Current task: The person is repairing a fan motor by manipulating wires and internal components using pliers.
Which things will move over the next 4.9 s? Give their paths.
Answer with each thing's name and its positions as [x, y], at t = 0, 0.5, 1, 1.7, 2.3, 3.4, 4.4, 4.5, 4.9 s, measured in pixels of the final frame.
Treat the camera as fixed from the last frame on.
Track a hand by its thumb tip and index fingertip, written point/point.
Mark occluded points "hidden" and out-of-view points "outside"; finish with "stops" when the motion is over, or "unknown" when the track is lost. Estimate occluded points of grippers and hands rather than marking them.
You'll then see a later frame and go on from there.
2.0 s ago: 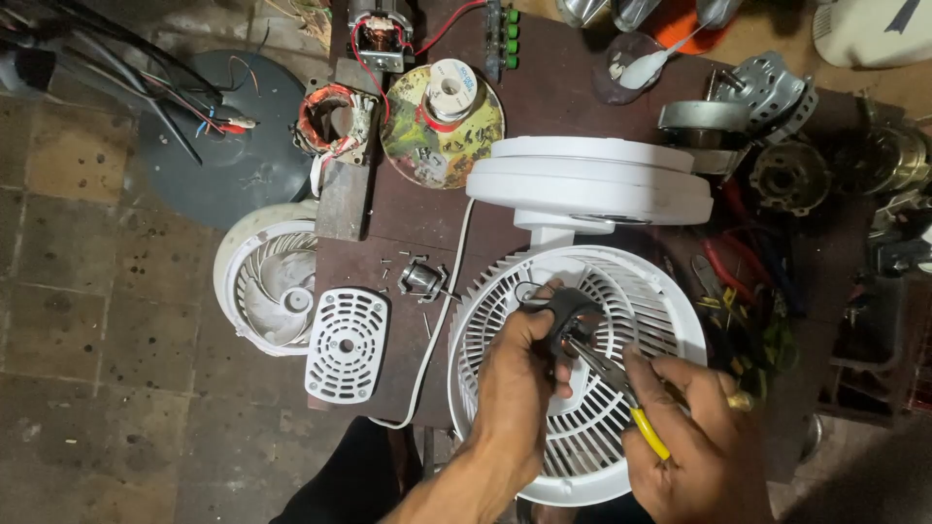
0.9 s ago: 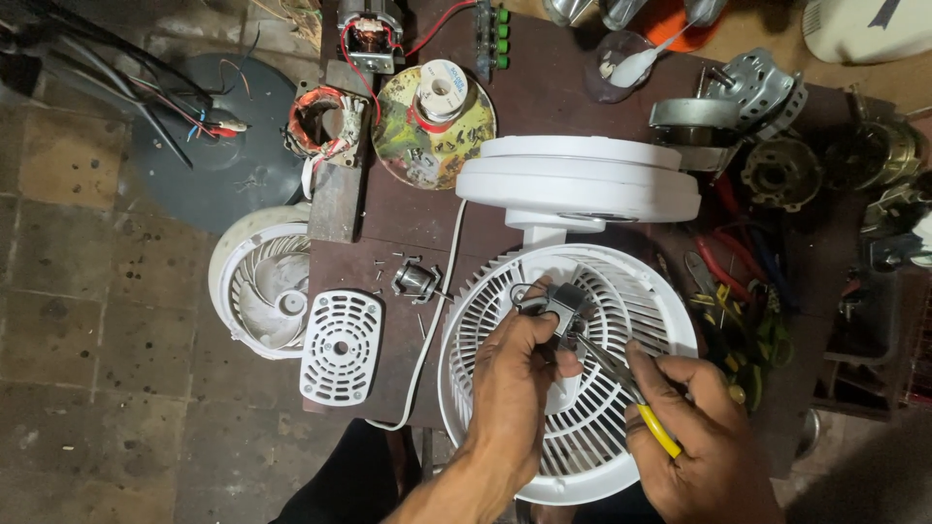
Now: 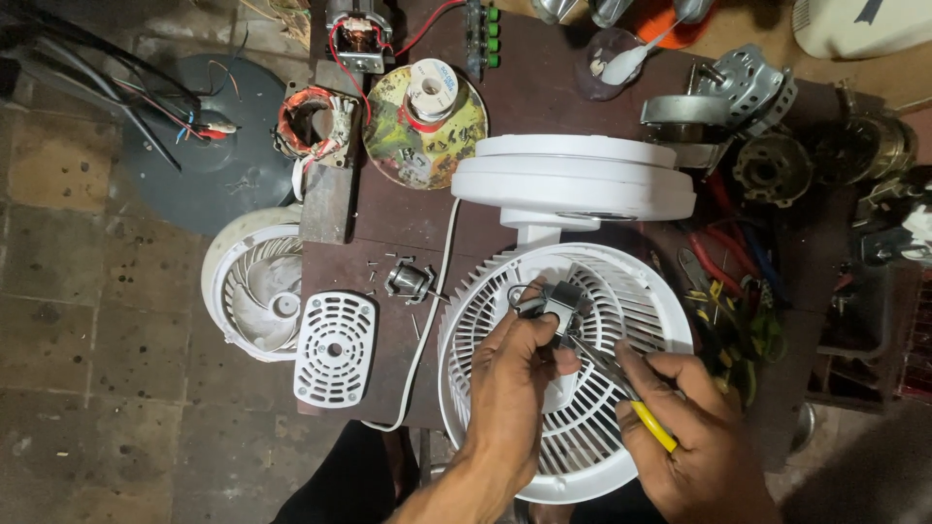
yellow-handled needle-nose pliers: [625, 384] [622, 387] [622, 388] [619, 392] [601, 389] [560, 400] [619, 407] [653, 397] [670, 372]
small fan motor stator with copper coils: [561, 309] [566, 308] [571, 309] [565, 314] [557, 312] [536, 315] [557, 309] [556, 314] [588, 352]
left hand: [545, 330]/[554, 296] [551, 331]/[559, 301] [562, 328]/[563, 285] [535, 316]/[572, 308] [528, 317]/[560, 300] [498, 320]/[525, 286] [561, 317]/[545, 278] [582, 327]/[542, 291] [600, 384]/[568, 356]
right hand: [629, 412]/[622, 348] [626, 408]/[616, 357] [622, 404]/[614, 365] [620, 412]/[615, 352] [623, 400]/[609, 354] [557, 416]/[566, 387] [620, 432]/[616, 379] [638, 409]/[624, 374] [605, 386]/[630, 358]

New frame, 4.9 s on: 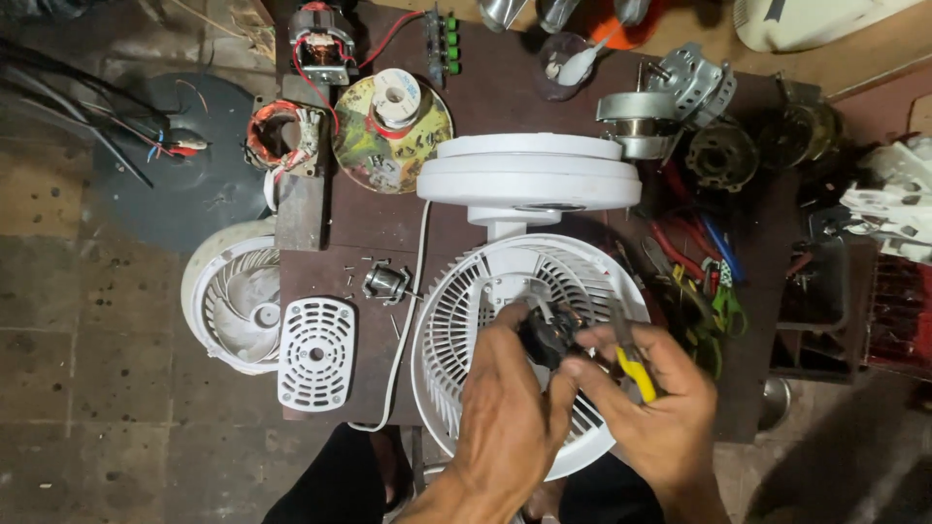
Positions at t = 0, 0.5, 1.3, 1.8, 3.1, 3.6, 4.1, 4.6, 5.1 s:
yellow-handled needle-nose pliers: [626, 346] [651, 332] [608, 353] [616, 350] [612, 353] [630, 361] [607, 353] [620, 342] [612, 340]
left hand: [562, 362]/[531, 339] [564, 370]/[530, 314] [561, 368]/[527, 321] [534, 391]/[530, 327] [541, 371]/[524, 302] [533, 367]/[522, 311] [529, 378]/[526, 294] [560, 364]/[531, 292] [548, 377]/[523, 296]
right hand: [569, 365]/[589, 336] [601, 343]/[612, 326] [572, 358]/[584, 341] [572, 355]/[582, 348] [564, 357]/[575, 351] [582, 363]/[597, 351] [555, 363]/[575, 351] [573, 354]/[583, 345] [571, 358]/[579, 343]

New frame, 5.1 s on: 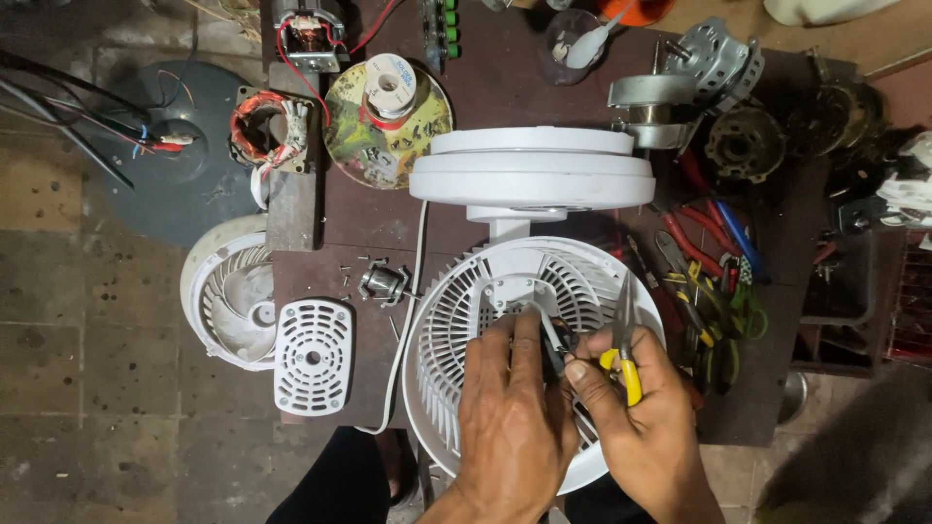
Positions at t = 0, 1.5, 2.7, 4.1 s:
yellow-handled needle-nose pliers: [623, 349] [619, 350] [685, 371] [623, 378]
left hand: [554, 389]/[527, 304] [553, 415]/[522, 319] [567, 386]/[537, 298] [535, 346]/[512, 328]
right hand: [578, 368]/[587, 351] [573, 365]/[588, 352] [654, 357]/[665, 328] [592, 364]/[601, 345]

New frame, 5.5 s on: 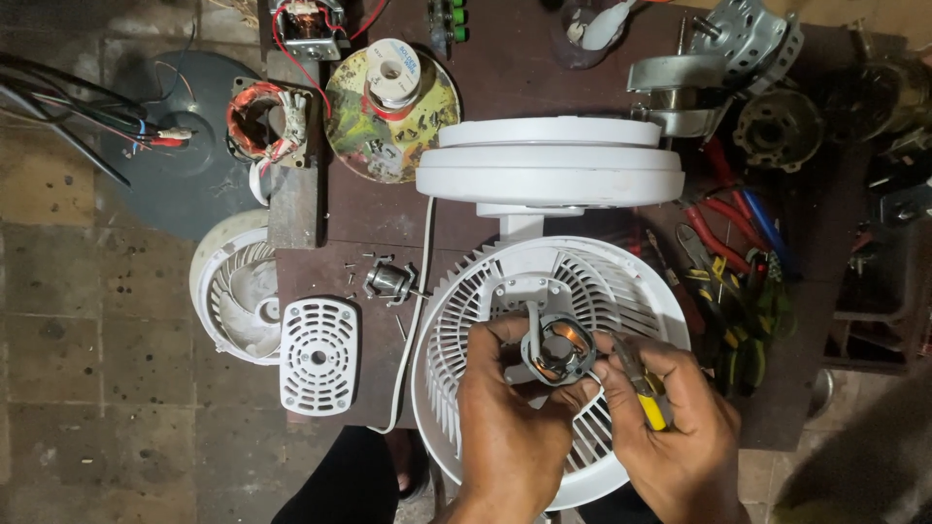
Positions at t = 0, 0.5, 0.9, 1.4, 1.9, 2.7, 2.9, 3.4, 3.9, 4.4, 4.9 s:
yellow-handled needle-nose pliers: [642, 384] [638, 382] [637, 384] [639, 383] [640, 389] [646, 387] [646, 386] [644, 383] [619, 358] [651, 366] [643, 429]
left hand: [543, 347]/[529, 331] [594, 382]/[541, 329] [597, 380]/[539, 328] [597, 380]/[543, 331] [596, 389]/[543, 330] [601, 383]/[537, 341] [602, 383]/[534, 341] [607, 381]/[527, 343] [589, 371]/[557, 317] [609, 381]/[541, 305] [551, 344]/[549, 319]
right hand: [607, 371]/[615, 352] [606, 372]/[616, 352] [604, 370]/[621, 361] [607, 369]/[615, 355] [607, 368]/[615, 345] [611, 365]/[621, 347] [614, 362]/[621, 350] [616, 363]/[623, 350] [600, 352]/[601, 331] [621, 358]/[617, 338] [630, 451]/[583, 455]

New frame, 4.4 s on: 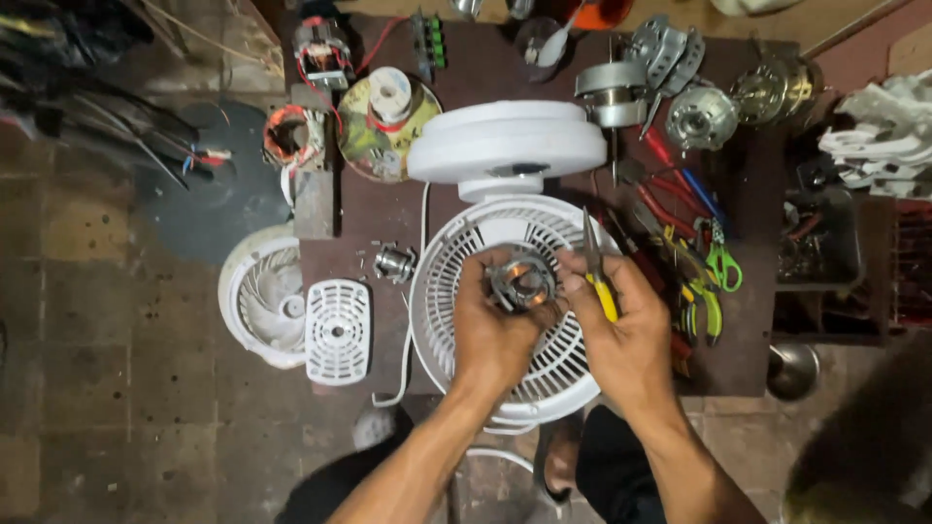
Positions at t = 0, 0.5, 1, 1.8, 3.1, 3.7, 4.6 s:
yellow-handled needle-nose pliers: [596, 277] [596, 329] [564, 311] [573, 314] [563, 320] stops
small fan motor stator with copper coils: [521, 282] [527, 281] [534, 263] stops
left hand: [571, 303]/[515, 254] [520, 270]/[519, 258] [506, 248]/[513, 253] [512, 234]/[531, 244] [511, 254]/[524, 243] [505, 255]/[521, 246] [516, 251]/[524, 251]
right hand: [573, 273]/[569, 259] [586, 344]/[554, 359] [569, 324]/[534, 318] [581, 327]/[544, 342] [565, 340]/[606, 376] stops

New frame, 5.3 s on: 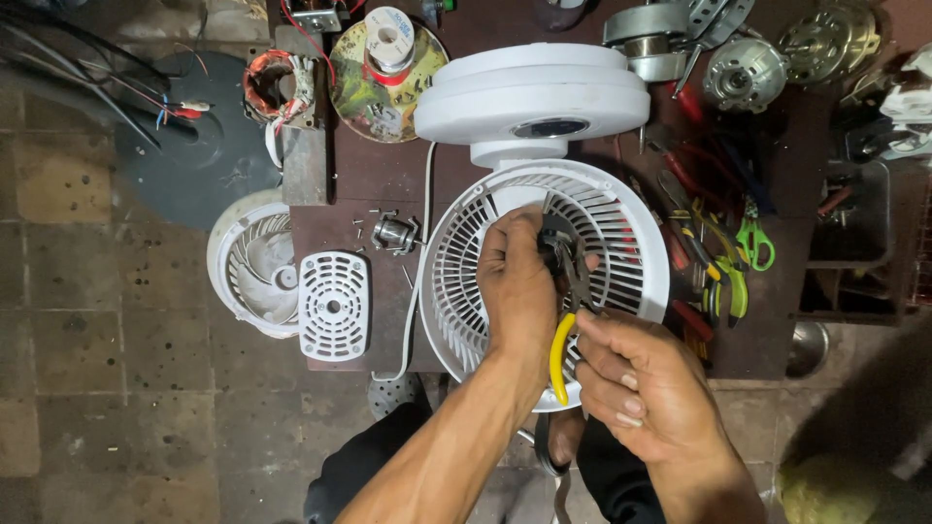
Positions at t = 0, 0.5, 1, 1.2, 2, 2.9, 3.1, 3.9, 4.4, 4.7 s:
yellow-handled needle-nose pliers: [580, 300] [579, 299] [581, 300] [582, 300] [599, 305] [597, 296] [596, 295] [586, 297] stops
left hand: [532, 225]/[541, 218] [525, 221]/[541, 217] [533, 215]/[542, 223] [533, 217]/[544, 220] [521, 198]/[535, 216] [542, 206]/[544, 215] [545, 207]/[543, 213] [525, 212]/[541, 210] [537, 225]/[545, 221] [527, 223]/[543, 221]
right hand: [584, 319]/[625, 367] [582, 318]/[628, 371] [581, 319]/[621, 356] [584, 322]/[621, 356] [607, 331]/[611, 352] [611, 316]/[648, 357] [609, 317]/[581, 329] [594, 314]/[644, 371] stops

